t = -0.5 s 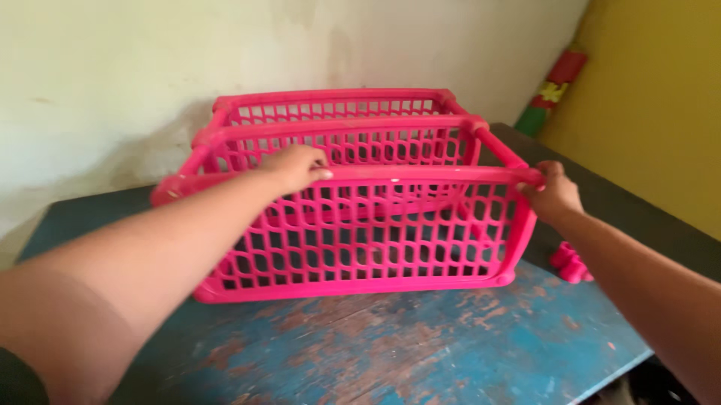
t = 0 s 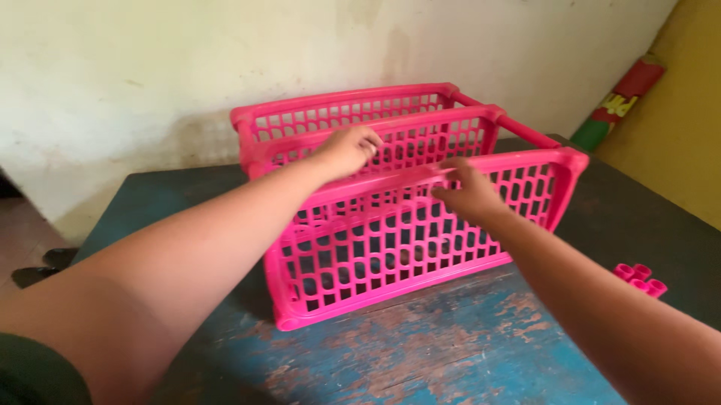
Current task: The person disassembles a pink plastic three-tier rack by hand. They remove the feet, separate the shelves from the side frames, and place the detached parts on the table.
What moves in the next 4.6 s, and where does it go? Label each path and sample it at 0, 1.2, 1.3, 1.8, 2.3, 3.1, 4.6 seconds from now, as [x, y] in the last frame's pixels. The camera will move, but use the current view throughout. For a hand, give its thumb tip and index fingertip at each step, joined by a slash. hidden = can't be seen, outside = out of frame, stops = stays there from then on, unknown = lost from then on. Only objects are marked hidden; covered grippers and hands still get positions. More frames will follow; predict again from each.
pink plastic rack frame with two shelves and posts: [366, 146] [344, 159] stops
pink plastic lattice shelf: [419, 234] [382, 246] [382, 243] [399, 248] [417, 255] [500, 222] [610, 217]
left hand: [371, 146]/[377, 143] [261, 159]/[257, 169] [264, 159]/[260, 169] [262, 170]/[239, 178] [334, 310]/[339, 270] [413, 210]/[407, 206] [514, 245]/[499, 253]
right hand: [432, 192]/[443, 165] [271, 307]/[292, 275] [271, 308]/[293, 276] [288, 306]/[309, 275] [342, 273]/[317, 263] [465, 299]/[497, 293] [565, 261]/[559, 260]

